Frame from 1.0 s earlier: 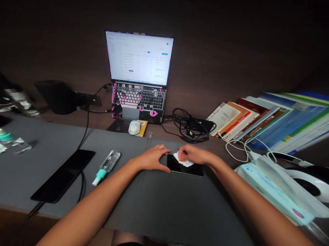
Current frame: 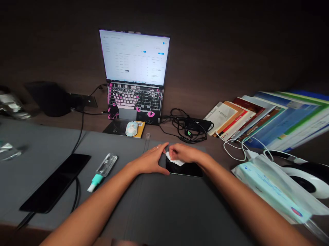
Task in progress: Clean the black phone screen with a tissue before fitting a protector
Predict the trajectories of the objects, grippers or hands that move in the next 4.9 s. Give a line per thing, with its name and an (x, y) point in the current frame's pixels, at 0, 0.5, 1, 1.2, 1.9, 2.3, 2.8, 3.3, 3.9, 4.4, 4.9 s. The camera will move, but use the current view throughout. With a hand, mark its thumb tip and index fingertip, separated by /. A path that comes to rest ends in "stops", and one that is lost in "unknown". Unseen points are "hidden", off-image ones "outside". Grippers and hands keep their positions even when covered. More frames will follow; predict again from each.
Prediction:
white tissue: (175, 159) (198, 165) (171, 163) (170, 169) (184, 163) (172, 163) (199, 178) (175, 164) (168, 142) (173, 143) (173, 143)
left hand: (169, 175)/(169, 145) (169, 175)/(171, 157) (168, 175)/(168, 155) (168, 177)/(169, 160) (169, 175)/(170, 158) (168, 175)/(168, 160) (169, 175)/(168, 158) (169, 176)/(168, 152) (165, 153)/(164, 151) (167, 177)/(168, 157) (159, 165)/(167, 157)
right hand: (173, 158)/(173, 159) (194, 163)/(194, 163) (169, 161)/(169, 161) (171, 166)/(171, 166) (181, 161)/(180, 163) (166, 159)/(166, 159) (191, 173)/(195, 177) (171, 161)/(172, 163) (169, 144)/(170, 146) (166, 177)/(166, 158) (164, 179)/(166, 158)

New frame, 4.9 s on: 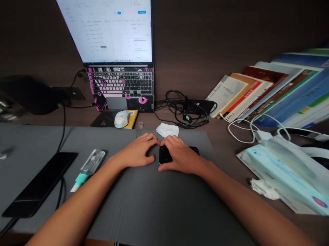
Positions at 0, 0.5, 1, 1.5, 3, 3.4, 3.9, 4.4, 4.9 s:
white tissue: (168, 130) (168, 130) (168, 130) (168, 130) (169, 156) (169, 155) (166, 157) (190, 156) (195, 170)
clear glass screen protector: (178, 154) (179, 153) (192, 134) (175, 136) (152, 138) (155, 132) (154, 131) (154, 132) (151, 133)
left hand: (152, 156)/(161, 147) (155, 153)/(160, 148) (167, 160)/(165, 134) (167, 157)/(165, 136) (151, 134)/(148, 136) (160, 141)/(162, 143) (162, 142)/(166, 143) (163, 148)/(165, 145) (160, 147)/(164, 145)
right hand: (157, 171)/(160, 148) (158, 168)/(161, 148) (212, 132)/(197, 107) (192, 136)/(183, 117) (161, 184)/(161, 149) (163, 191)/(161, 151) (160, 191)/(158, 151) (183, 185)/(181, 151) (188, 217)/(186, 161)

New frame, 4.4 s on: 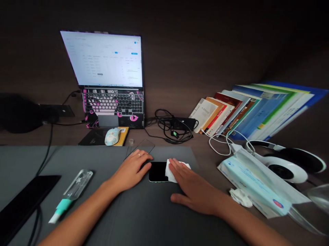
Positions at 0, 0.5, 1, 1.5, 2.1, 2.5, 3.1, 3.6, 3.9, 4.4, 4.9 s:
white tissue: (175, 170) (180, 183) (153, 178) (163, 167) (181, 173) (178, 181) (156, 174) (179, 145) (177, 152) (182, 152) (182, 152)
clear glass screen protector: (143, 148) (140, 149) (143, 149) (144, 149) (141, 150) (141, 150) (141, 151) (142, 150) (144, 152) (161, 156) (164, 169)
left hand: (151, 163)/(153, 160) (148, 162)/(152, 160) (150, 162)/(153, 160) (152, 165)/(155, 161) (147, 160)/(151, 156) (144, 156)/(147, 148) (147, 162)/(141, 146) (141, 162)/(140, 147) (141, 162)/(140, 148) (155, 169)/(152, 148) (164, 188)/(152, 144)
right hand: (169, 200)/(167, 166) (175, 234)/(172, 175) (138, 226)/(145, 170) (159, 196)/(156, 163) (181, 199)/(177, 169) (175, 223)/(169, 174) (154, 195)/(148, 172) (182, 150)/(175, 145) (178, 156)/(174, 144) (171, 172)/(168, 150) (163, 202)/(160, 158)

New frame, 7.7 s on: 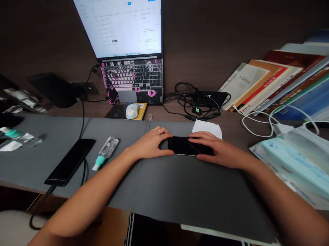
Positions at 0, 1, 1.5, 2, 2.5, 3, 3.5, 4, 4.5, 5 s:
right hand: (197, 156)/(186, 141) (197, 158)/(187, 141) (192, 164)/(184, 143) (189, 169)/(179, 147) (184, 164)/(177, 148) (176, 162)/(170, 144) (186, 162)/(179, 145) (213, 167)/(203, 149) (211, 138)/(204, 130) (209, 130)/(206, 132)

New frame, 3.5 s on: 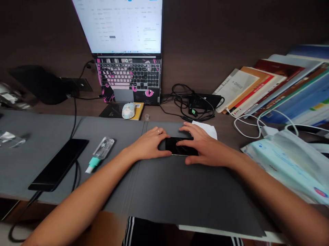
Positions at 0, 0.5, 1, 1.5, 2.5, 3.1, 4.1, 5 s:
white tissue: (206, 130) (206, 130) (202, 131) (200, 131) (198, 145) (185, 150) (191, 143) (187, 143)
left hand: (171, 153)/(172, 139) (172, 153)/(173, 139) (172, 153)/(172, 139) (172, 153)/(172, 139) (171, 156)/(173, 140) (172, 155)/(174, 140) (172, 155)/(174, 140) (181, 166)/(189, 148)
right hand: (184, 162)/(177, 146) (209, 167)/(200, 149) (208, 139)/(201, 132) (205, 131)/(203, 133) (201, 148)/(199, 149) (191, 159)/(187, 155) (192, 156)/(189, 152) (198, 144)/(191, 139)

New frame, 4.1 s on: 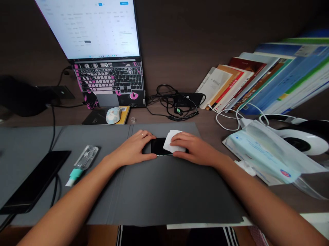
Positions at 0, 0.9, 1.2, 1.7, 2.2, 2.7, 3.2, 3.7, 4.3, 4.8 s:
white tissue: (174, 141) (170, 142) (162, 143) (159, 144) (159, 144) (165, 145) (175, 145) (180, 144) (181, 142) (182, 146)
left hand: (156, 155)/(159, 140) (164, 165)/(172, 146) (162, 159)/(165, 151) (161, 156)/(159, 152) (161, 156)/(161, 150) (163, 160)/(169, 150) (162, 153)/(166, 142) (158, 154)/(160, 142) (158, 153)/(160, 143) (158, 153)/(157, 143)
right hand: (174, 154)/(172, 150) (179, 141)/(173, 137) (183, 133)/(177, 134) (180, 136)/(175, 133) (179, 137)/(173, 133) (178, 142)/(170, 138) (175, 154)/(176, 153) (177, 150)/(179, 150) (178, 149)/(178, 150) (180, 145)/(181, 150)

